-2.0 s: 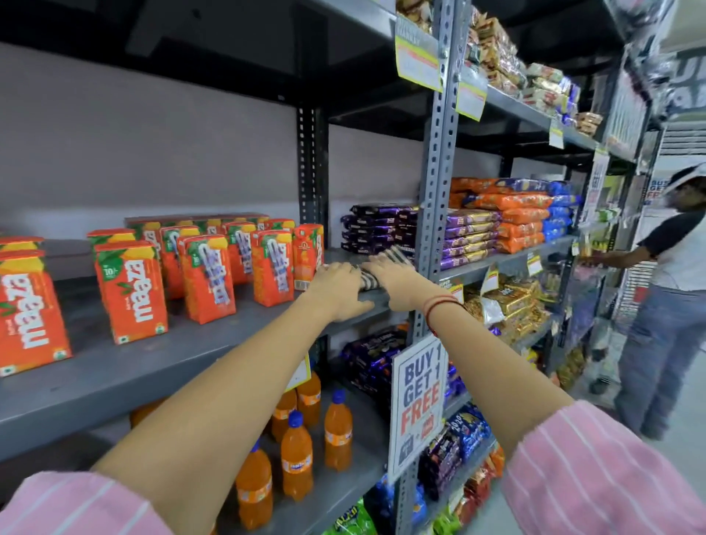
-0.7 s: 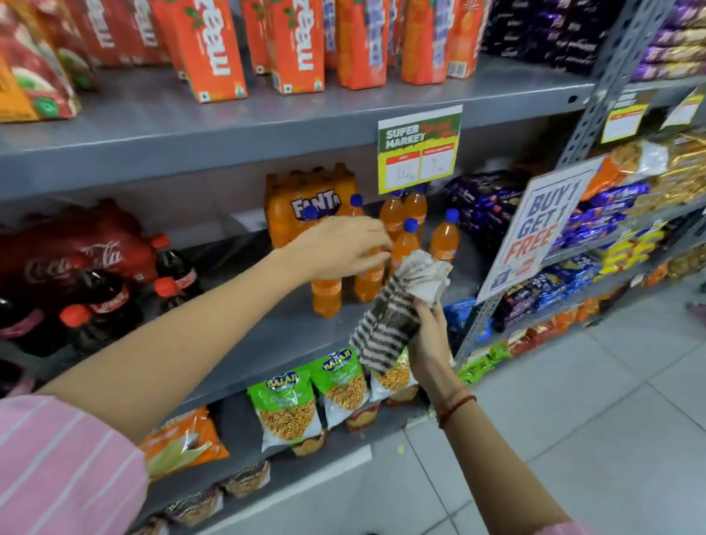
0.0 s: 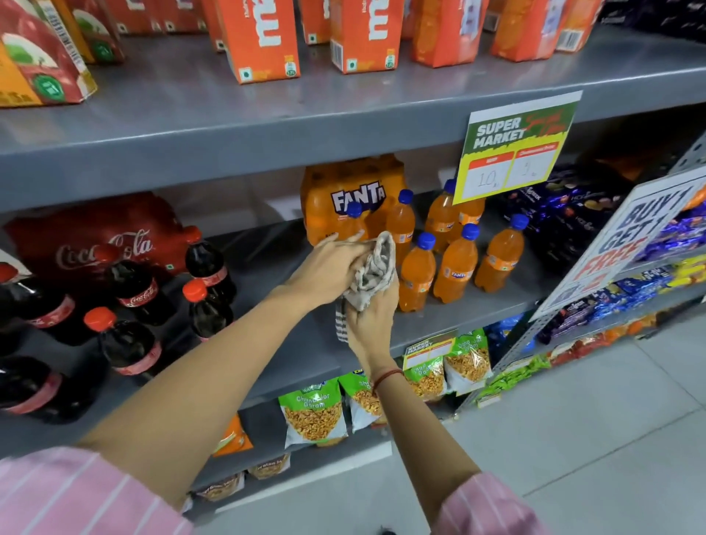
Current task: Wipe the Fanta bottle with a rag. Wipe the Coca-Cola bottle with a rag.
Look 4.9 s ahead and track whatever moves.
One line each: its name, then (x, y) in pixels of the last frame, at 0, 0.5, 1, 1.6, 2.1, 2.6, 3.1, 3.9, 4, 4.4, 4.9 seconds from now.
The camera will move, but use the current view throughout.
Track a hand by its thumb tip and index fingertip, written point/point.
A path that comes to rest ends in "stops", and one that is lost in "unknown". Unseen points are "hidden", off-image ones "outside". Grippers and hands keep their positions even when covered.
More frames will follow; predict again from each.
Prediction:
striped grey and white rag: (367, 280) (358, 302) (368, 285) (367, 322) (304, 344) (224, 333) (240, 333) (281, 381) (270, 344) (215, 317) (254, 357)
left hand: (366, 257)/(383, 239) (372, 253)/(382, 241) (372, 251)/(384, 239) (371, 252)/(382, 240) (276, 254)/(279, 233) (190, 288)/(200, 262) (193, 288)/(204, 267) (192, 288)/(200, 264) (193, 288)/(201, 262) (184, 290)/(200, 260) (191, 288)/(200, 264)
right hand: (349, 283)/(373, 260) (343, 322)/(376, 287) (344, 278)/(381, 255) (354, 340)/(377, 337) (288, 352)/(299, 311) (234, 355)/(225, 309) (194, 361)/(183, 329) (277, 375)/(258, 351) (284, 338)/(274, 314) (201, 328)/(223, 280) (262, 380)/(260, 379)

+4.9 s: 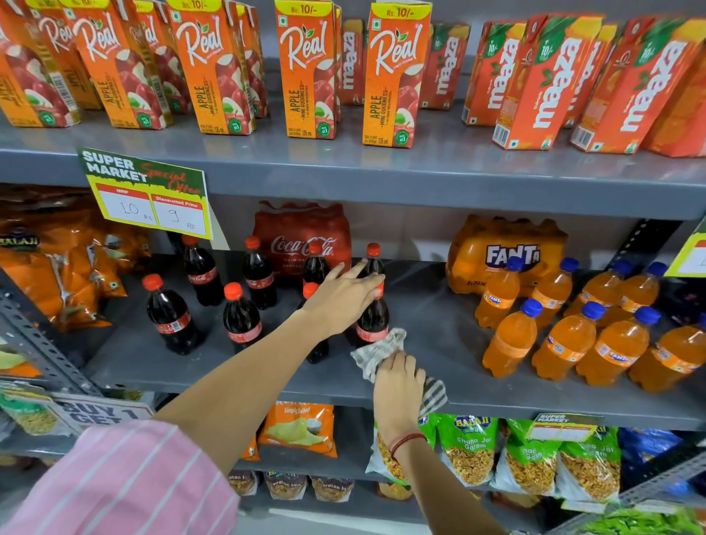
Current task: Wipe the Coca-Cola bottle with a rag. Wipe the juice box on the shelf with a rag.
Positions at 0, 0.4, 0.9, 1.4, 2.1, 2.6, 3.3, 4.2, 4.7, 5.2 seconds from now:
striped grey and white rag: (392, 364) (358, 391) (329, 339) (328, 363) (337, 391) (323, 335) (331, 376) (580, 366) outside outside
left hand: (376, 288)/(382, 273) (351, 252)/(355, 239) (310, 287)/(316, 273) (320, 287)/(326, 274) (317, 289)/(325, 275) (312, 290)/(323, 275) (319, 292)/(321, 276) (557, 352)/(565, 320) outside outside
right hand: (396, 386)/(390, 386) (369, 387)/(356, 367) (320, 346)/(305, 319) (282, 387)/(276, 366) (349, 381)/(352, 354) (312, 355)/(330, 320) (334, 388)/(336, 375) (594, 371)/(577, 324) outside outside

